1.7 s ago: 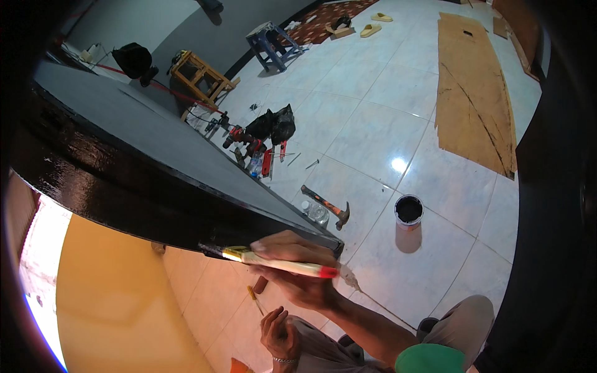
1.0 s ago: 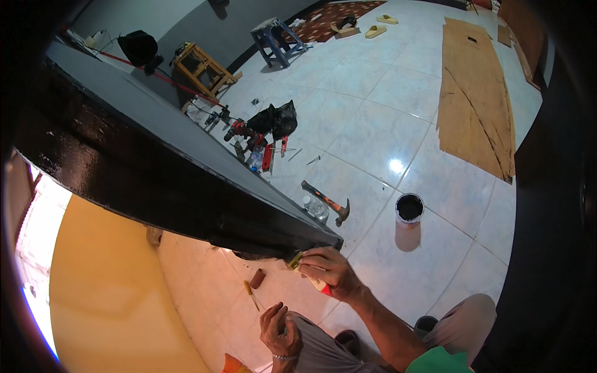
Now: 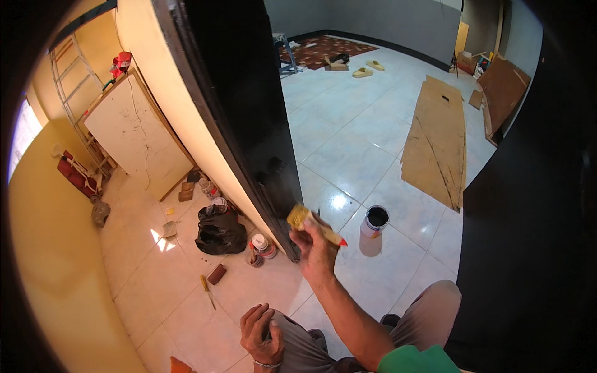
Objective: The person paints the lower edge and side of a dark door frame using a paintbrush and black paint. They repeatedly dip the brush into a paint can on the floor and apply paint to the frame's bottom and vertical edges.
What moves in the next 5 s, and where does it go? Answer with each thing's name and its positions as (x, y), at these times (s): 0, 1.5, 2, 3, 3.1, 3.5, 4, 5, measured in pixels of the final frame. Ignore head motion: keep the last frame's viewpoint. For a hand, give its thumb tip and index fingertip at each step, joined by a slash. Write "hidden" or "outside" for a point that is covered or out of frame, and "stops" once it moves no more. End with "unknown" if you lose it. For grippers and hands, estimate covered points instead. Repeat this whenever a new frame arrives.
wooden paintbrush with red tip: (312, 224) (324, 204) (321, 198) (318, 216) (333, 218) (314, 207) (334, 145) (305, 50)
left hand: (272, 323)/(270, 312) (259, 328)/(258, 318) (270, 318)/(269, 308) (278, 298)/(278, 291) (280, 297)/(279, 289) (277, 298)/(276, 289) (272, 318)/(271, 309) (260, 326)/(258, 317)
right hand: (307, 223)/(310, 214) (314, 200)/(316, 186) (308, 201)/(310, 182) (315, 218)/(311, 210) (317, 221)/(315, 212) (312, 207)/(310, 201) (315, 156)/(323, 133) (298, 54)/(282, 46)

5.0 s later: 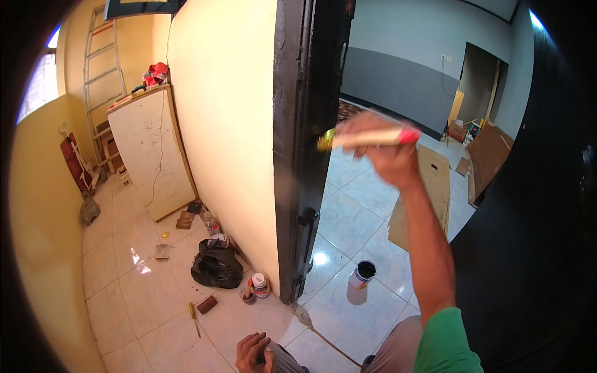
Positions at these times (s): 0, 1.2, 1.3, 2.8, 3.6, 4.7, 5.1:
wooden paintbrush with red tip: (362, 139) (322, 220) (318, 199) (330, 209) (346, 124) outside (351, 109)
right hand: (355, 140)/(349, 133) (320, 231)/(310, 221) (319, 201)/(308, 190) (328, 211)/(315, 201) (335, 135)/(328, 118) outside (343, 129)/(336, 104)

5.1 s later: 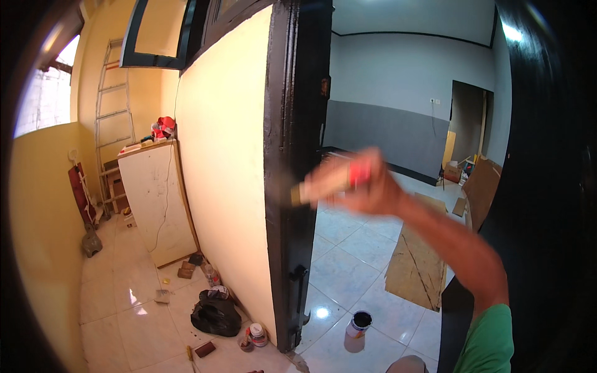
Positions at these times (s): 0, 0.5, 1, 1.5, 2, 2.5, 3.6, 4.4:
wooden paintbrush with red tip: (326, 185) (320, 231) (329, 254) (336, 271) (354, 68) (323, 116) outside outside
right hand: (320, 201)/(314, 181) (314, 223)/(306, 216) outside (321, 269)/(324, 257) (340, 77)/(346, 63) (309, 143)/(306, 125) outside outside

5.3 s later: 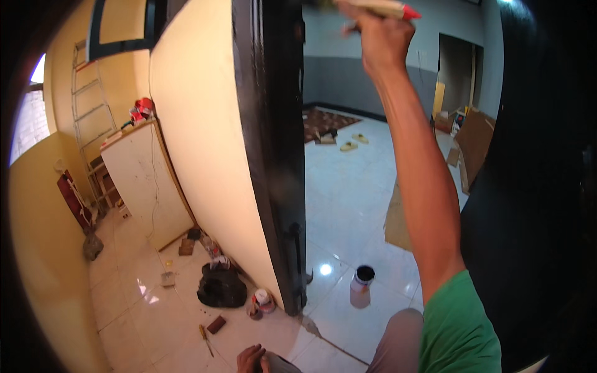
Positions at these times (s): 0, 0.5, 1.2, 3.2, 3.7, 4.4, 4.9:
wooden paintbrush with red tip: (368, 6) (326, 267) (335, 237) (377, 277) (396, 242) (351, 302) (326, 285)
left hand: (264, 356)/(263, 349) (272, 362)/(271, 353) (260, 372)/(255, 363) unknown
right hand: (346, 1)/outside (317, 268)/(319, 260) (328, 240)/(329, 234) (376, 278)/(378, 276) (401, 242)/(401, 241) (356, 304)/(358, 299) (325, 284)/(324, 282)

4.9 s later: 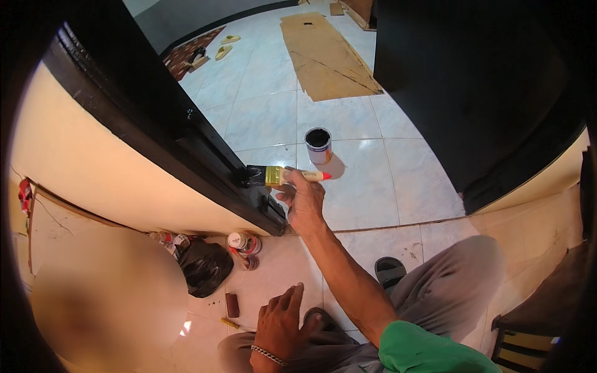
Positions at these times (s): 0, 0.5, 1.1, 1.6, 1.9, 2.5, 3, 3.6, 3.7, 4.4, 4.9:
wooden paintbrush with red tip: (287, 175) (281, 204) (274, 190) (278, 207) (281, 201) (288, 199) (272, 220) (262, 105) (258, 133) (255, 94) (279, 163)
left hand: (319, 315)/(298, 285) (327, 315)/(307, 289) (338, 304)/(323, 289) (325, 311)/(314, 303) (334, 314)/(320, 302) (344, 311)/(326, 288) (351, 309)/(334, 286) (352, 305)/(334, 283) (353, 303)/(334, 280) (349, 304)/(330, 282) (349, 304)/(330, 282)
right hand: (285, 175)/(282, 174) (277, 199)/(276, 195) (273, 192)/(271, 182) (274, 202)/(273, 204) (276, 197)/(276, 196) (277, 196)/(279, 184) (263, 216)/(259, 202) (260, 105)/(262, 107) (259, 123)/(261, 127) (258, 82)/(254, 87) (269, 156)/(273, 157)

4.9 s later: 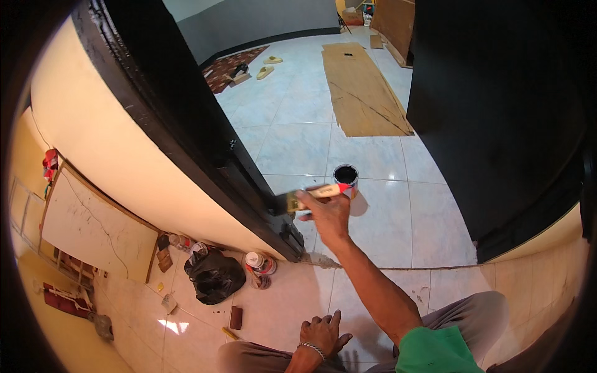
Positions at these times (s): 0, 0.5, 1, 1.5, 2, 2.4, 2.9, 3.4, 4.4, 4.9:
wooden paintbrush with red tip: (308, 197) (350, 211) (357, 157) (352, 166) (359, 161) (353, 174) (359, 161) (366, 160) (329, 243) (319, 241)
left hand: (349, 336)/(336, 313) (346, 342)/(332, 317) (365, 341)/(357, 313) (370, 340)/(364, 303) (371, 342)/(365, 305) (373, 341)/(366, 306) (372, 340)/(366, 305) (373, 342)/(366, 306) (356, 368)/(359, 329) (358, 365)/(363, 328)
right hand: (300, 190)/(303, 190) (351, 206)/(351, 205) (351, 155)/(360, 158) (346, 170)/(353, 167) (354, 161)/(360, 162) (354, 176)/(355, 173) (355, 161)/(361, 163) (365, 155)/(369, 158) (323, 239)/(324, 238) (319, 239)/(319, 240)

